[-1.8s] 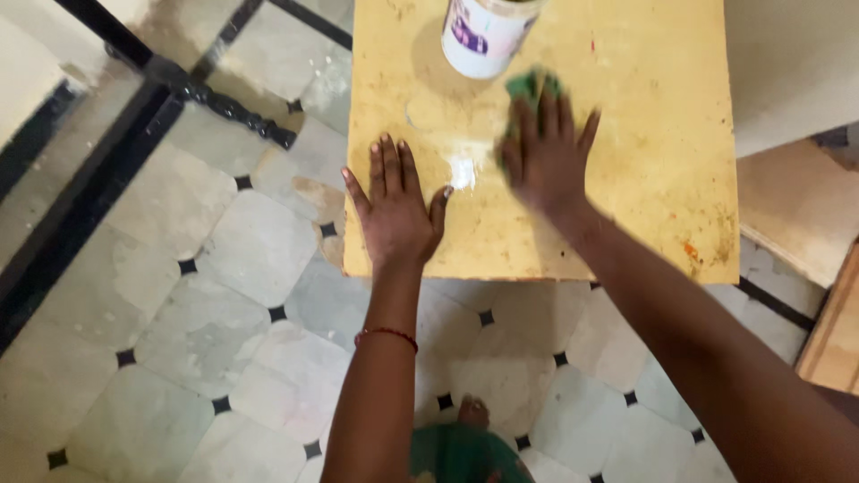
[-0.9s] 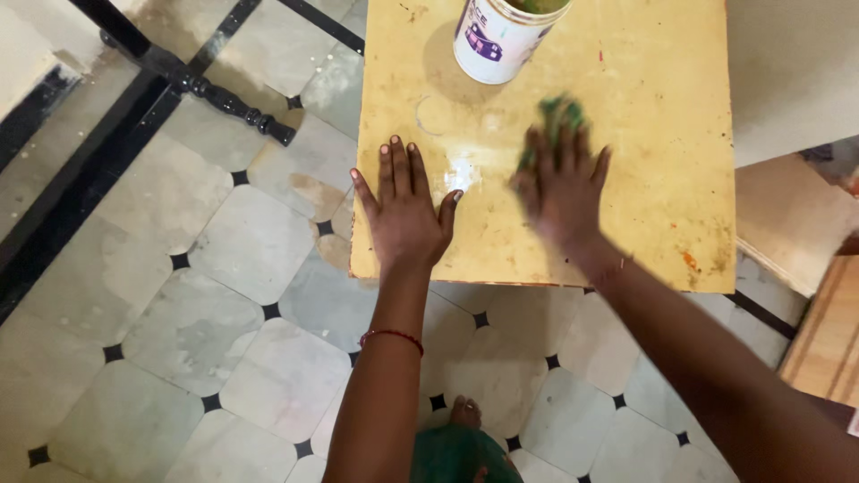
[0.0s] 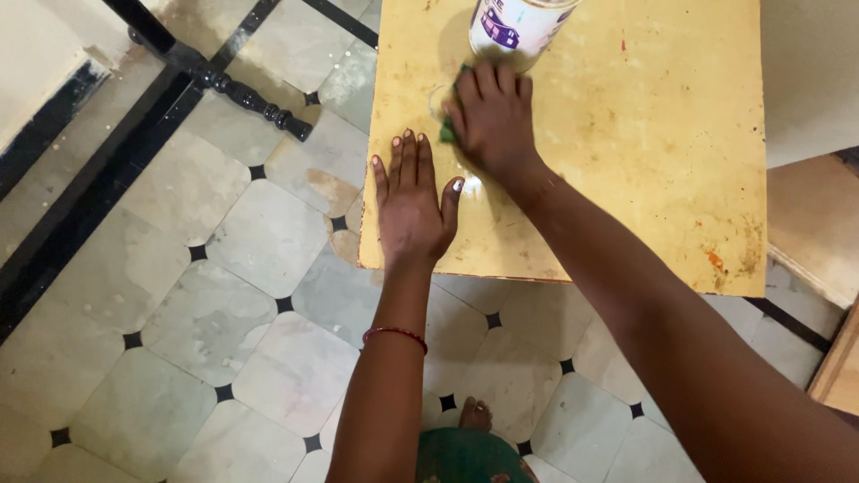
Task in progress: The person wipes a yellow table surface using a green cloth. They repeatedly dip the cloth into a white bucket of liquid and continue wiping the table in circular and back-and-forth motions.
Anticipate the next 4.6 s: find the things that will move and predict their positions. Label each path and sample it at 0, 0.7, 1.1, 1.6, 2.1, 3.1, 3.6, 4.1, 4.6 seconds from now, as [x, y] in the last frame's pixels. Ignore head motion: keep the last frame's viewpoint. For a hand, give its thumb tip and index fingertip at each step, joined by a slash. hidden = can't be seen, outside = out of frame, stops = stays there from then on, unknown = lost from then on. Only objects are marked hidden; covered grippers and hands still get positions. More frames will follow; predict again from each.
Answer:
green patterned cloth: [470, 107] [541, 157] [529, 232] [536, 172] [518, 136] [682, 198] [476, 172] [694, 205] [708, 256]
right hand: [451, 106]/[465, 69] [497, 162]/[502, 113] [491, 263]/[470, 224] [491, 194]/[478, 145] [479, 151]/[463, 107] [669, 158]/[695, 134] [449, 171]/[447, 122] [695, 174]/[717, 147] [710, 214]/[741, 195]

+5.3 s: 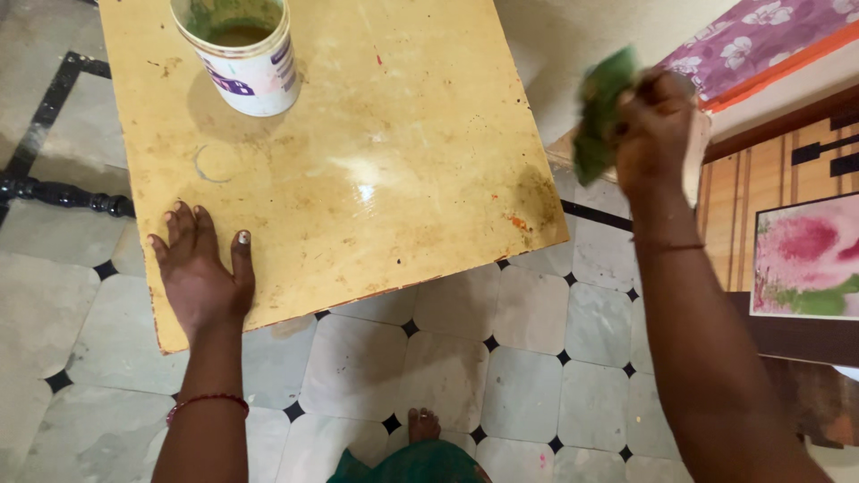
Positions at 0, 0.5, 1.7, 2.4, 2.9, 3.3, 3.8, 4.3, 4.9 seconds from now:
green patterned cloth: [603, 115] [520, 189] [515, 183] [506, 181] [510, 154] [517, 185] [523, 173] [411, 195] [393, 233]
left hand: [240, 235]/[198, 212] [240, 236]/[199, 210] [474, 218]/[467, 177] [490, 216]/[466, 163] [500, 211]/[470, 163] [501, 213]/[469, 162] [506, 213]/[472, 165] [388, 252]/[375, 204] [373, 252]/[356, 229]
right hand: [621, 103]/[630, 90] [546, 235]/[550, 227] [531, 235]/[530, 230] [481, 219]/[478, 173] [497, 143]/[499, 122] [507, 183]/[509, 161] [512, 178]/[520, 144] [356, 252]/[365, 202] [400, 242]/[395, 197]

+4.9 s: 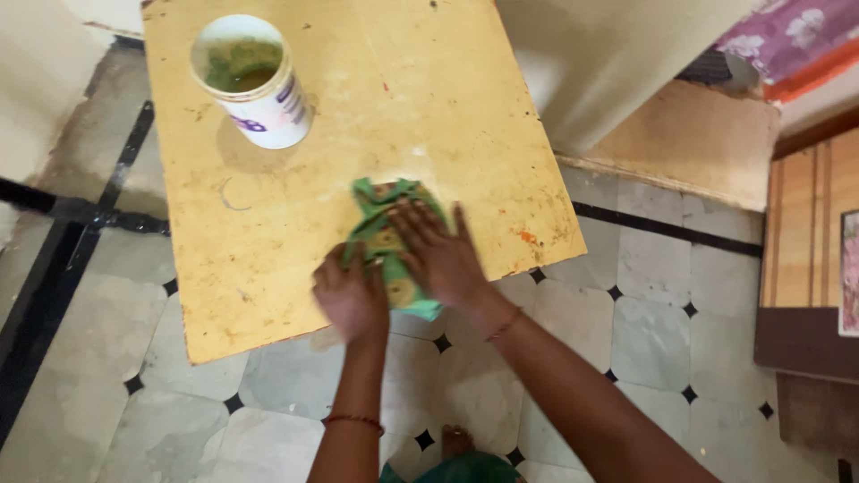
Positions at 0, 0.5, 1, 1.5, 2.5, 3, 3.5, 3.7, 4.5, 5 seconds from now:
green patterned cloth: [396, 246] [450, 235] [418, 201] [262, 219] [543, 197] [317, 268] [260, 198] [256, 189] [258, 207] [250, 207]
left hand: [377, 264]/[360, 242] [393, 275]/[393, 251] [282, 272]/[245, 237] [221, 280]/[162, 246] [273, 275]/[221, 242] [281, 285]/[227, 246] [285, 276]/[221, 244] [280, 271]/[212, 244] [262, 263]/[192, 234] [255, 268]/[187, 237]
right hand: [401, 254]/[397, 211] [505, 213]/[505, 190] [362, 198]/[372, 153] [207, 253]/[185, 215] [524, 205]/[534, 165] [291, 308]/[268, 276] [223, 203]/[192, 175] [223, 201]/[193, 171] [225, 229]/[202, 199] [243, 256]/[216, 227]

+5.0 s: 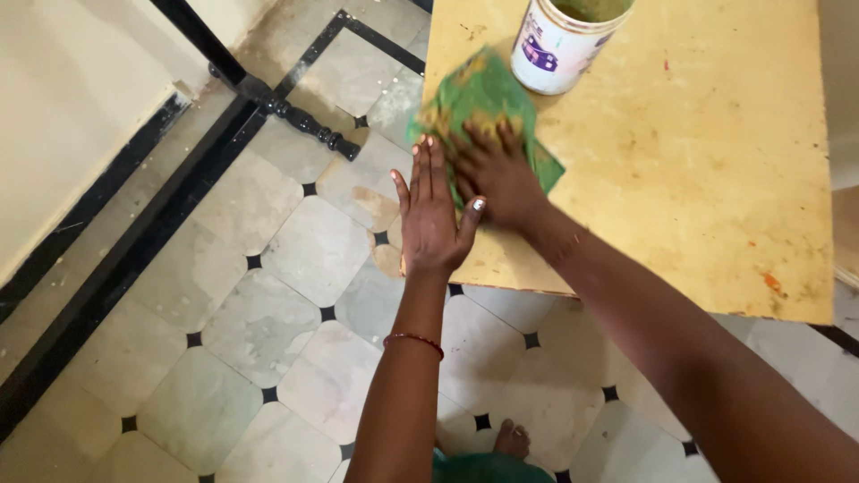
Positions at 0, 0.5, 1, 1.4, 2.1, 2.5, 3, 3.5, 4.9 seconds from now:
green patterned cloth: [486, 134] [490, 174] [475, 87] [496, 160] [529, 210] [515, 148] [502, 141] [516, 182] [556, 182]
left hand: [485, 197]/[432, 142] [483, 198]/[427, 140] [483, 195]/[423, 138] [487, 198]/[426, 141] [484, 201]/[427, 140] [487, 199]/[435, 146] [493, 204]/[445, 146] [483, 196]/[446, 141] [477, 211]/[450, 152]
right hand: [456, 180]/[443, 142] [456, 195]/[441, 162] [433, 91]/[423, 51] [475, 205]/[464, 163] [499, 248]/[489, 218] [466, 155]/[460, 109] [477, 185]/[468, 138] [478, 179]/[477, 130] [509, 185]/[509, 135]

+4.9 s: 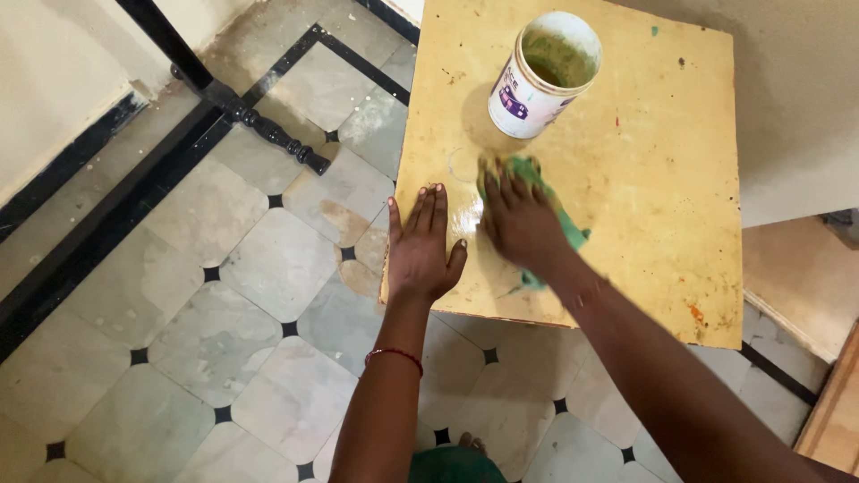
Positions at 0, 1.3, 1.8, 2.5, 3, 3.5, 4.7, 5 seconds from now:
green patterned cloth: [532, 217] [520, 224] [473, 160] [468, 60] [476, 21] [465, 59] [707, 230] [602, 214]
left hand: [461, 241]/[438, 186] [460, 241]/[444, 191] [466, 238]/[441, 180] [472, 159]/[438, 109] [469, 153]/[436, 105] [470, 166]/[436, 108] [483, 217]/[451, 168] [480, 218]/[449, 169]
right hand: [490, 218]/[491, 173] [501, 275]/[487, 245] [437, 174]/[420, 140] [433, 50]/[441, 13] outside [429, 60]/[436, 24] [681, 221]/[704, 193] [562, 211]/[565, 209]

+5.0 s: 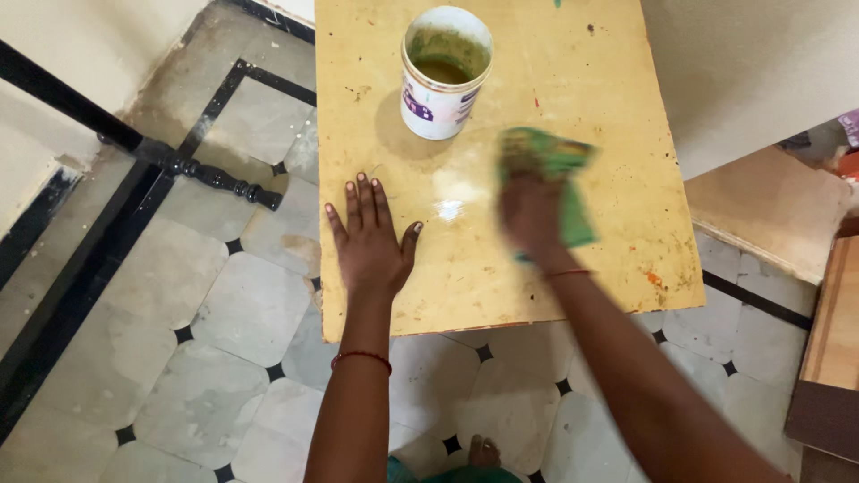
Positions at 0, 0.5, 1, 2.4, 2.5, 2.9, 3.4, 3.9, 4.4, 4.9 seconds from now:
green patterned cloth: [548, 188] [404, 240] [468, 262] [548, 252] [550, 263] [550, 235] [546, 236] [544, 243] [534, 257] [511, 230]
left hand: [416, 225]/[373, 184] [382, 223]/[336, 204] [511, 262]/[462, 231] [495, 289]/[502, 283] [495, 302]/[502, 297] [473, 244]/[476, 245] [472, 253]/[474, 254] [475, 254]/[479, 257] [478, 296]/[481, 298] [441, 258]/[443, 263]
right hand: [507, 195]/[511, 191] [346, 299]/[347, 242] [446, 286]/[455, 245] [514, 301]/[508, 290] [518, 312]/[514, 296] [495, 246]/[503, 238] [490, 253]/[498, 244] [496, 253]/[498, 251] [503, 291]/[498, 286] [473, 260]/[467, 257]

